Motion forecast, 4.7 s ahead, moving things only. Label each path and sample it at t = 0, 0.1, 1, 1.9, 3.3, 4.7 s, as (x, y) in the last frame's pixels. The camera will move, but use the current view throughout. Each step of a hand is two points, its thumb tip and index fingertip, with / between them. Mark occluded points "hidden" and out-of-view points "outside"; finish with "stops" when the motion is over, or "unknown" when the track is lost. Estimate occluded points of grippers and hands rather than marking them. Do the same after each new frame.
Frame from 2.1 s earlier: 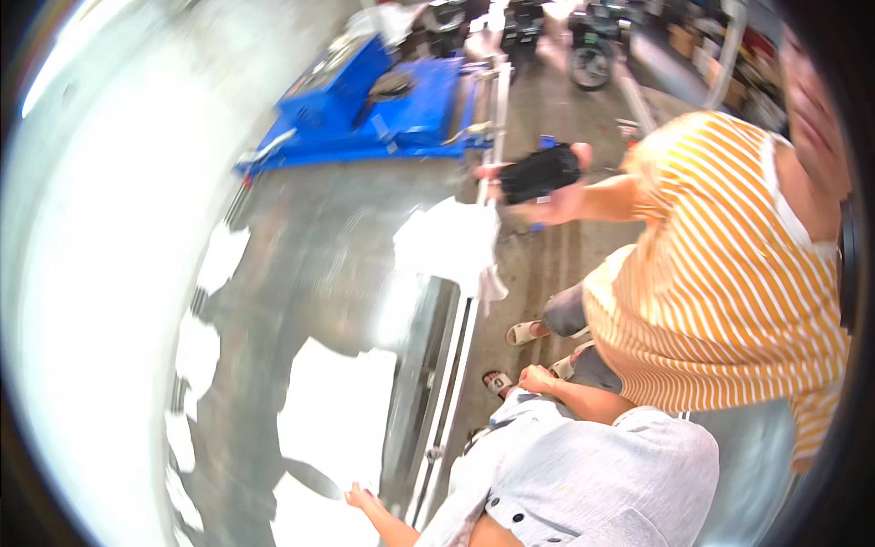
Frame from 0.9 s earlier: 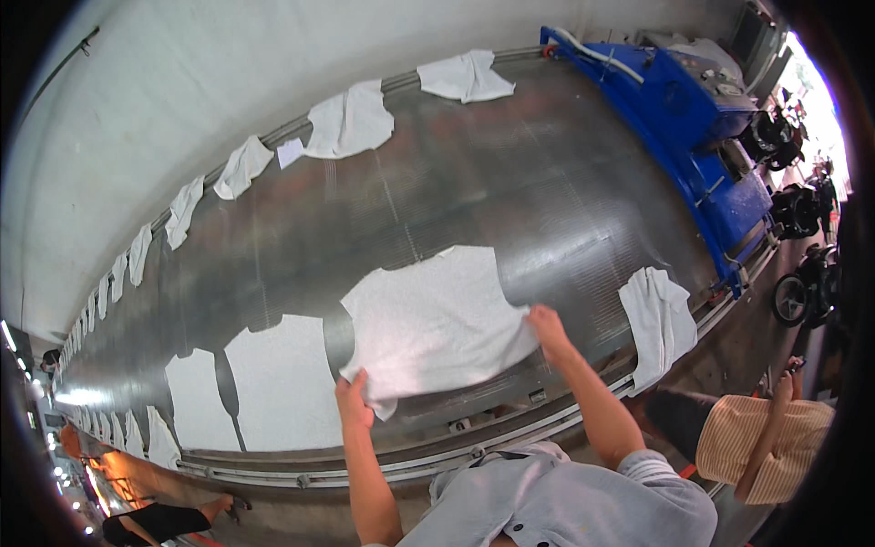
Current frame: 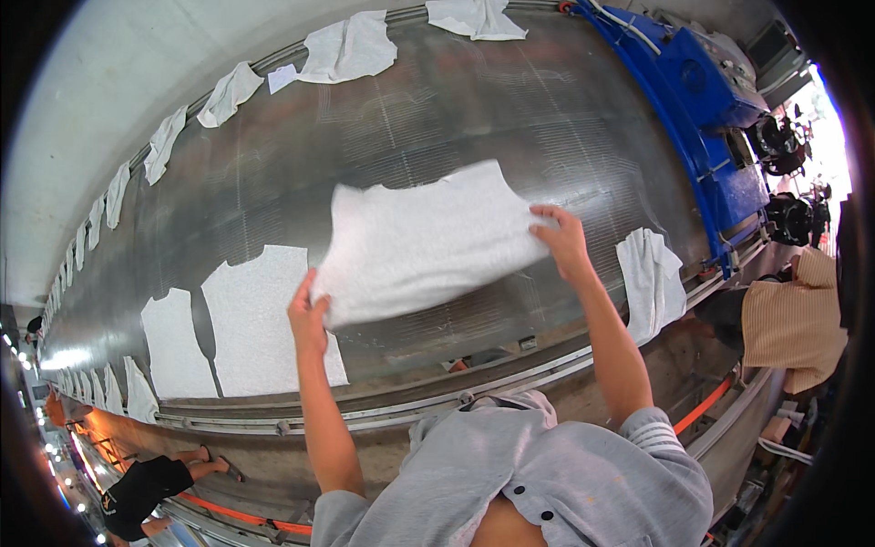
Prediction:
light grey shirt fabric panel: (427, 246) (434, 263) (415, 263) (422, 257) (430, 268) (442, 271)
left hand: (327, 299)/(314, 270) (339, 318)/(325, 290) (316, 313)/(294, 280) (351, 344)/(331, 318) (356, 356)/(335, 331) (360, 359)/(341, 335)
right hand: (535, 229)/(534, 211) (537, 252)/(537, 234) (547, 239)/(545, 217) (538, 272)/(537, 253) (530, 295)/(531, 278) (529, 302)/(533, 284)

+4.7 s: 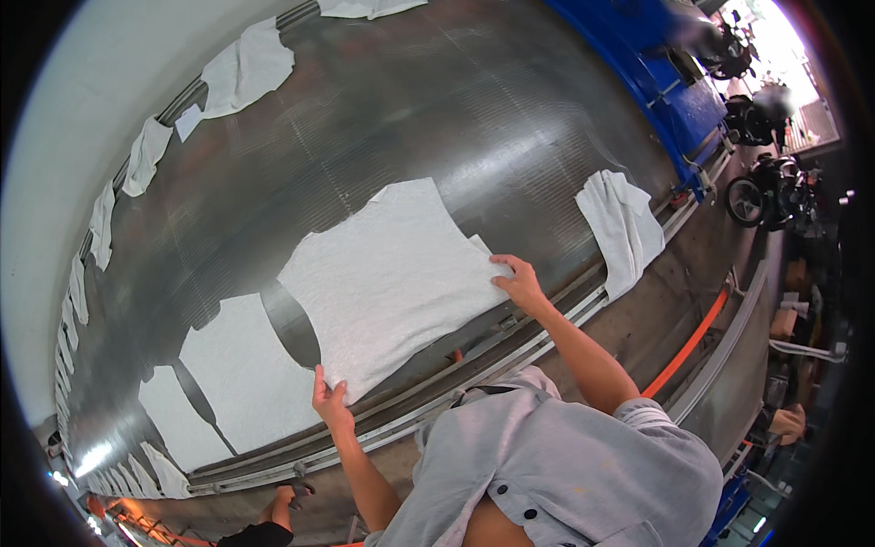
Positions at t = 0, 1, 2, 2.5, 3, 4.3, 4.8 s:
light grey shirt fabric panel: (391, 284) (399, 302) (398, 306) (400, 287) (398, 290) (388, 288) (386, 286)
left hand: (345, 384)/(321, 365) (351, 392)/(346, 386) (352, 401)/(349, 408) (413, 396)/(397, 384) (418, 375)/(417, 374) (386, 270)/(369, 250) (383, 258)/(363, 234)
right hand: (496, 280)/(496, 259) (500, 304)/(505, 300) (507, 304)/(518, 298) (488, 348)/(492, 337) (467, 348)/(466, 346) (406, 254)/(393, 241) (383, 237)/(371, 224)

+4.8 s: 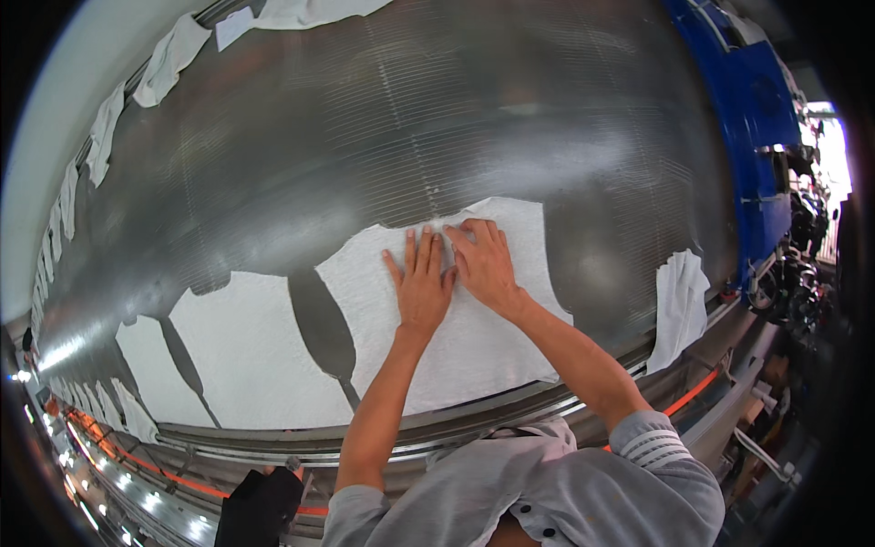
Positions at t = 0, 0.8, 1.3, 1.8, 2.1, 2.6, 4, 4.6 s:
light grey shirt fabric panel: (448, 308) (460, 303) (465, 305) (465, 304) (463, 303) (467, 301) (458, 321) (452, 313)
left hand: (450, 270)/(435, 236) (479, 275)/(464, 236) (485, 277)/(464, 238) (497, 256)/(476, 215) (496, 249)/(474, 208) (539, 279)/(520, 225) (527, 360)/(527, 324) (424, 378)/(384, 378)
right hand: (462, 250)/(453, 231) (515, 246)/(516, 233) (535, 213)/(540, 217) (540, 212)/(544, 214) (535, 212)/(544, 200) (561, 207)/(567, 200) (590, 341)/(587, 338) (620, 335)/(618, 329)

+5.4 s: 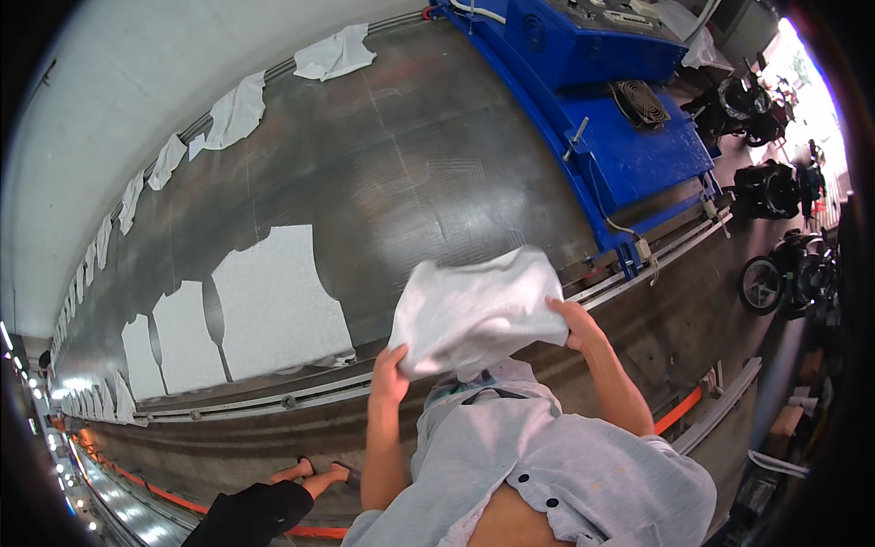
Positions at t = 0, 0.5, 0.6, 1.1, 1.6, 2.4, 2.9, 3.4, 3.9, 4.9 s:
light grey shirt fabric panel: (476, 312) (440, 304) (432, 281) (422, 239) (422, 238) (426, 245) (427, 247) (422, 241) stops
left hand: (406, 346)/(410, 334) (346, 299)/(349, 290) (333, 270)/(339, 262) (351, 249)/(350, 261) (351, 256)/(352, 262) (354, 268)/(356, 271) (357, 271)/(359, 274) (344, 266)/(348, 260) (347, 250)/(343, 260) (349, 258)/(351, 263)
right hand: (549, 297)/(540, 298) (528, 236)/(523, 237) (517, 207)/(515, 211) (495, 201)/(498, 208) (502, 201)/(502, 206) (506, 216)/(507, 221) (509, 222)/(510, 227) (510, 209)/(508, 210) (499, 199)/(500, 202) (503, 204)/(505, 208)

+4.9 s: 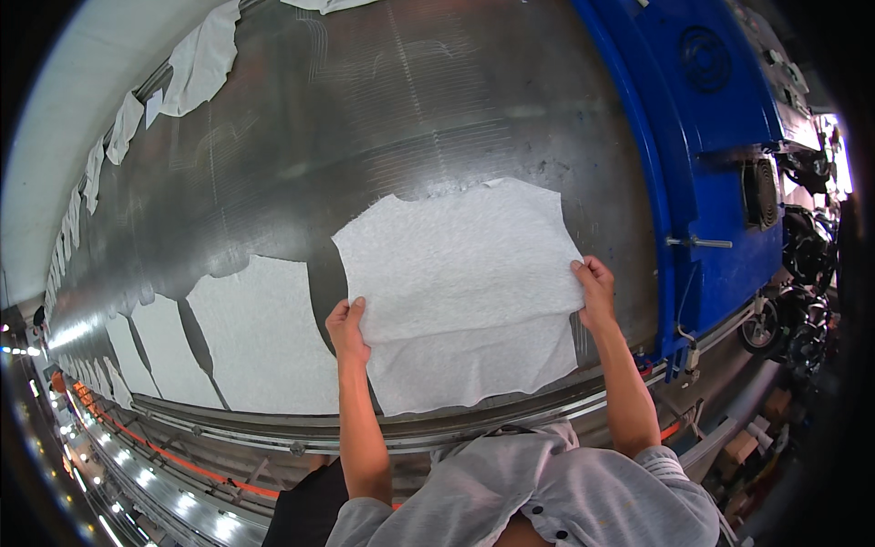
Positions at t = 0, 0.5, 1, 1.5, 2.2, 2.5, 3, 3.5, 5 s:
left hand: (361, 299)/(363, 306) (362, 309)/(365, 314) (365, 312)/(364, 321) (363, 315)/(363, 322) (361, 310)/(361, 312) (360, 311)/(358, 317) (354, 305)/(348, 303) (500, 211)/(498, 196) (487, 208)/(489, 197)
right hand: (573, 263)/(574, 269) (574, 273)/(576, 280) (573, 278)/(575, 283) (570, 278)/(570, 280) (546, 270)/(547, 261) (553, 273)/(554, 266) (550, 272)/(552, 265) (546, 274)/(548, 271) (548, 215)/(556, 202)

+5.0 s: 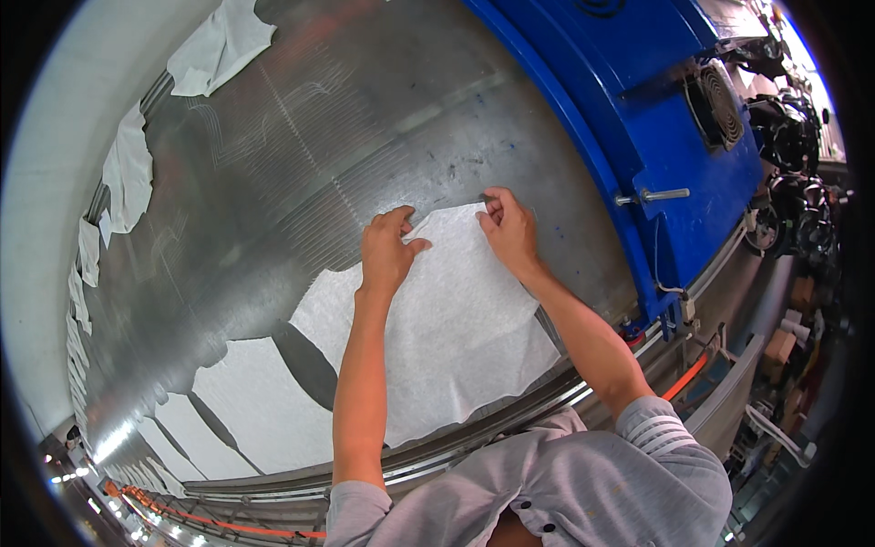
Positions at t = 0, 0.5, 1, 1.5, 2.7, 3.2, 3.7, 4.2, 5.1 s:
light grey shirt fabric panel: (431, 325) (431, 323) (423, 325) (414, 317) (450, 374) (440, 347) (435, 335) (419, 311) (429, 322)
left hand: (415, 230)/(413, 219) (409, 219)/(405, 216) (299, 345)/(300, 341) (369, 401)/(367, 409) (356, 465)/(342, 451) (387, 450)/(373, 435) (395, 439)/(383, 426) (434, 417)/(416, 410) (491, 393)/(488, 381)
right hand: (482, 214)/(487, 197) (482, 207)/(493, 183) (554, 246)/(552, 238) (506, 356)/(511, 349) (580, 379)/(581, 368) (566, 371)/(565, 361) (567, 358)/(564, 350) (547, 344)/(553, 336) (562, 295)/(565, 291)

